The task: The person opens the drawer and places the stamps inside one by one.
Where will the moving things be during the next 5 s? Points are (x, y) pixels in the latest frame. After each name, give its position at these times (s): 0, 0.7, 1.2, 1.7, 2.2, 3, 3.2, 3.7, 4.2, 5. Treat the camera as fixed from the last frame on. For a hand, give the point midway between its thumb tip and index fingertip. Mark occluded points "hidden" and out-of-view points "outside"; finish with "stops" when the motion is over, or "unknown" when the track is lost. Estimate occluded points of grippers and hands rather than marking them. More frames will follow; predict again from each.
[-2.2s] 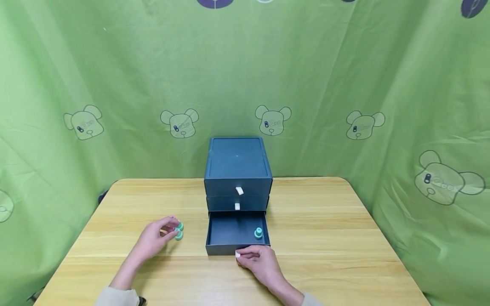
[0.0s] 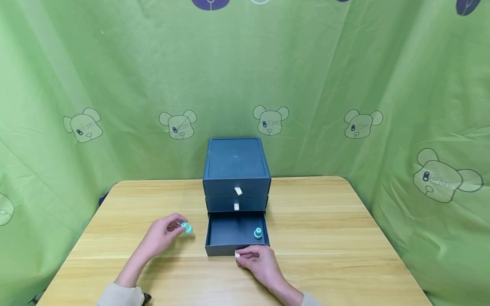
teal stamp: (187, 228) (198, 223) (213, 225) (226, 226) (238, 228) (246, 230) (247, 231) stops
left hand: (200, 224) (210, 221) (224, 221) (237, 223) (249, 224) (258, 226) (259, 226) (258, 227) (256, 226) (209, 217)

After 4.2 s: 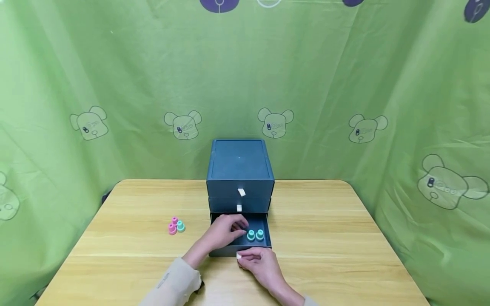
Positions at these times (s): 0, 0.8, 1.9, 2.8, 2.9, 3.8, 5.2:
pink stamp: (172, 229) hidden (172, 228) (172, 228) (172, 228) (178, 220) (224, 222)
left hand: (258, 228) (212, 218) (184, 226) (188, 227) (189, 227) (194, 220) (239, 223)

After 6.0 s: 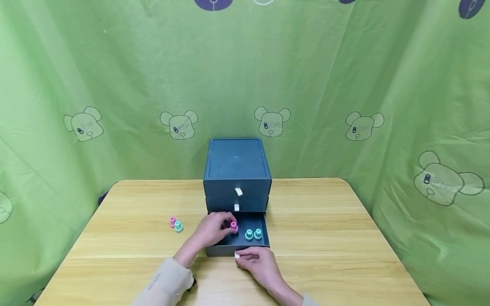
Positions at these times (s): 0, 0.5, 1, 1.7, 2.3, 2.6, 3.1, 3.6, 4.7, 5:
teal stamp: (178, 226) (178, 226) (178, 226) (178, 226) (178, 226) (178, 226) (178, 226) (179, 225) (188, 223) (196, 221)
left hand: (248, 226) (248, 226) (250, 226) (249, 225) (229, 218) (209, 216) (195, 219) (195, 223) (204, 219) (211, 218)

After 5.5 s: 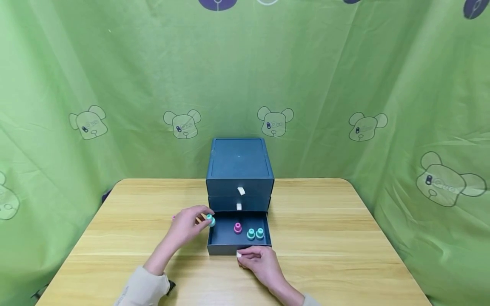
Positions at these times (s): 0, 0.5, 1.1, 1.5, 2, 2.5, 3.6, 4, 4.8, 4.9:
teal stamp: (211, 220) (225, 224) (238, 232) stops
left hand: (226, 217) (240, 222) (253, 229) (255, 230) (256, 231) (256, 230) (236, 219) (205, 213) (189, 215) (189, 216)

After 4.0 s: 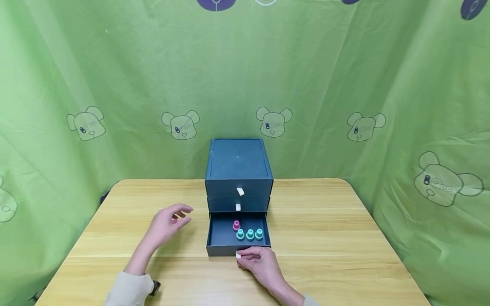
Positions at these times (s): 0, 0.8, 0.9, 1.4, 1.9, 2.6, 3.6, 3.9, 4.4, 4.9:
pink stamp: (175, 222) (175, 222) (175, 222) (175, 220) (174, 219) (181, 216) (211, 215) (220, 218) (226, 221) (227, 222)
left hand: (205, 213) (188, 216) (188, 217) (190, 219) (192, 220) (198, 216) (228, 215) (236, 218) (242, 221) (243, 220)

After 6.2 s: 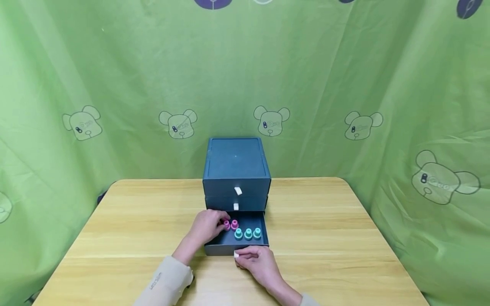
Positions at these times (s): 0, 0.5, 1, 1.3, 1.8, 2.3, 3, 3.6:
left hand: (241, 221) (241, 221) (245, 206) (237, 184) (228, 168) stops

